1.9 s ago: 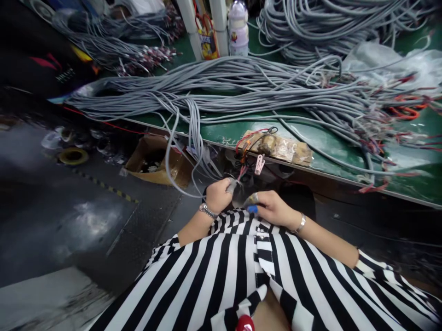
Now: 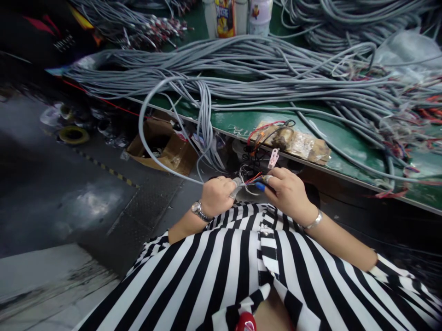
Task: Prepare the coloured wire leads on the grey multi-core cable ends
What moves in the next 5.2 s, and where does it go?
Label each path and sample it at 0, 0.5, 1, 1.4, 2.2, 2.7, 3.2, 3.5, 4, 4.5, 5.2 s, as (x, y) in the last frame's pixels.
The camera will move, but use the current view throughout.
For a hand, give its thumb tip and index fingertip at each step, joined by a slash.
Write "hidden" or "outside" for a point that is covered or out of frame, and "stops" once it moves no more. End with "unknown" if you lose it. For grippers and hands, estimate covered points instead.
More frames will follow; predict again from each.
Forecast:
grey multi-core cable with coloured leads: (143, 143) (144, 144) (148, 145) (152, 147) (155, 151) (137, 173) (135, 151) (137, 154) (139, 154) (148, 154) (148, 158)
left hand: (234, 188)/(233, 191) (234, 189)/(233, 192) (234, 190)/(237, 190) (234, 187)/(235, 188) (233, 186)/(235, 185) (200, 180)/(201, 185) (216, 189)/(215, 194) (219, 191)/(218, 195) (222, 191)/(218, 195) (223, 194)/(221, 196) (225, 193)/(222, 196)
right hand: (261, 184)/(266, 187) (261, 185)/(264, 189) (256, 197)/(260, 200) (256, 193)/(261, 197) (253, 197)/(265, 205) (262, 207)/(269, 215) (251, 192)/(251, 192) (253, 191)/(254, 191) (249, 191)/(251, 192) (252, 188)/(251, 187) (248, 192)/(241, 189)

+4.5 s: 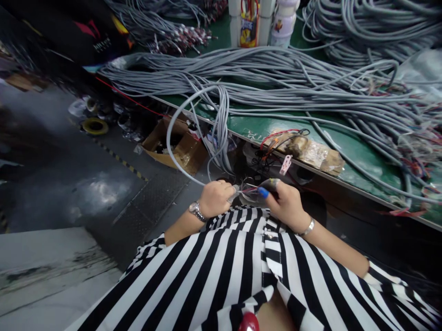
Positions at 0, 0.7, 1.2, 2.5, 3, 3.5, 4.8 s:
grey multi-core cable with coloured leads: (169, 149) (169, 152) (179, 148) (202, 146) (198, 151) (177, 149) (200, 149)
left hand: (233, 193)/(230, 196) (235, 193)/(232, 196) (239, 202)/(238, 201) (221, 185)/(225, 192) (233, 202)/(235, 199) (245, 190)/(242, 185) (243, 184)/(241, 182)
right hand: (263, 190)/(262, 189) (258, 194)/(252, 191) (250, 195)/(254, 190) (239, 192)/(248, 196) (247, 185)/(257, 190) (270, 178)/(255, 180) (248, 203)/(252, 207)

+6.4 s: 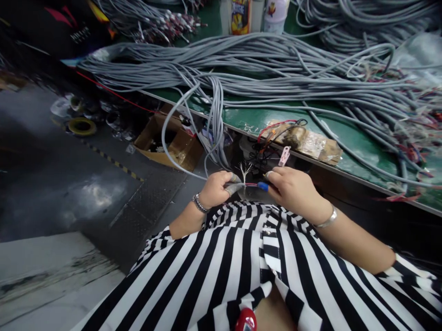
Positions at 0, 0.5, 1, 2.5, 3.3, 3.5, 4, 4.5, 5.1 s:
grey multi-core cable with coloured leads: (164, 145) (161, 146) (160, 147) (196, 141) (194, 147) (197, 145) (193, 140) (189, 132) (198, 127)
left hand: (240, 186)/(239, 184) (236, 186)/(237, 187) (237, 188)/(237, 188) (223, 176)/(227, 184) (219, 174)/(225, 182) (229, 184)/(235, 188) (252, 194)/(254, 191) (275, 166)/(271, 164) (281, 165)/(273, 165)
right hand: (267, 184)/(273, 186) (260, 186)/(266, 186) (257, 184)/(260, 185) (225, 179)/(224, 167) (243, 196)/(242, 185) (239, 184)/(236, 180) (298, 177)/(299, 186) (293, 153)/(289, 166) (297, 143)/(286, 159)

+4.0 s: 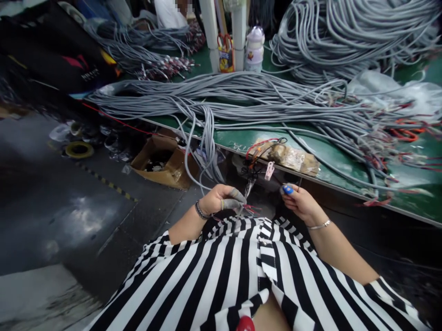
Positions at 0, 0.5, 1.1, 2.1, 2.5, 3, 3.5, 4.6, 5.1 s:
grey multi-core cable with coloured leads: (186, 161) (183, 154) (192, 150) (195, 150) (190, 154) (191, 154) (195, 150) (177, 164) (189, 162)
left hand: (242, 206)/(244, 204) (260, 180)/(257, 178) (266, 179)/(260, 178) (259, 198)/(256, 199) (249, 199)/(247, 199) (255, 193)/(252, 192) (261, 192)/(258, 192) (245, 195)/(245, 192) (251, 204)/(245, 212)
right hand: (283, 188)/(286, 196) (275, 168)/(275, 179) (278, 159)/(272, 173) (287, 167)/(273, 179) (276, 173)/(267, 182) (276, 162)/(265, 174) (277, 159)/(267, 171) (253, 194)/(249, 193) (262, 201)/(255, 203)

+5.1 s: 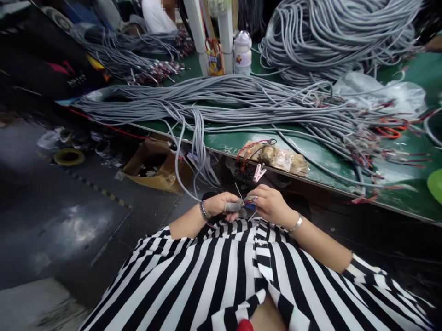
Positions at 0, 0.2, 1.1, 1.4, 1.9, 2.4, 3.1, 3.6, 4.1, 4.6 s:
grey multi-core cable with coloured leads: (177, 168) (171, 166) (167, 159) (168, 160) (164, 163) (163, 164) (163, 163) (166, 165) stops
left hand: (241, 208)/(236, 215) (244, 206)/(243, 210) (245, 183)/(248, 179) (247, 186)/(248, 184) (236, 204)/(241, 200) (233, 208)/(239, 205) (235, 202)/(240, 199) (231, 212)/(236, 209) (233, 213)/(238, 210) (231, 217)/(235, 214)
right hand: (253, 204)/(245, 206) (262, 198)/(255, 199) (269, 165)/(262, 178) (266, 163)/(259, 174) (258, 191)/(259, 202) (253, 186)/(262, 193) (265, 189)/(264, 202) (256, 201)/(247, 201) (255, 198)/(247, 199) (267, 187)/(270, 191)

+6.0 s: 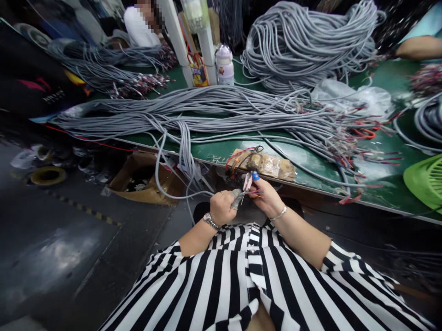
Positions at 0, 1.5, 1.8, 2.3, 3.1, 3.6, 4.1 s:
grey multi-core cable with coloured leads: (157, 177) (156, 177) (156, 178) (155, 178) (160, 181) (160, 186) (160, 182)
left hand: (237, 198)/(239, 195) (236, 198)/(238, 195) (237, 198)/(239, 196) (233, 206)/(236, 203) (217, 209)/(221, 203) (222, 210)/(227, 203) (231, 219)/(236, 210)
right hand: (253, 170)/(249, 181) (252, 173)/(245, 184) (249, 172)/(245, 181) (261, 173)/(248, 183) (246, 197)/(243, 199) (235, 205)/(238, 205) (234, 204)/(238, 205)

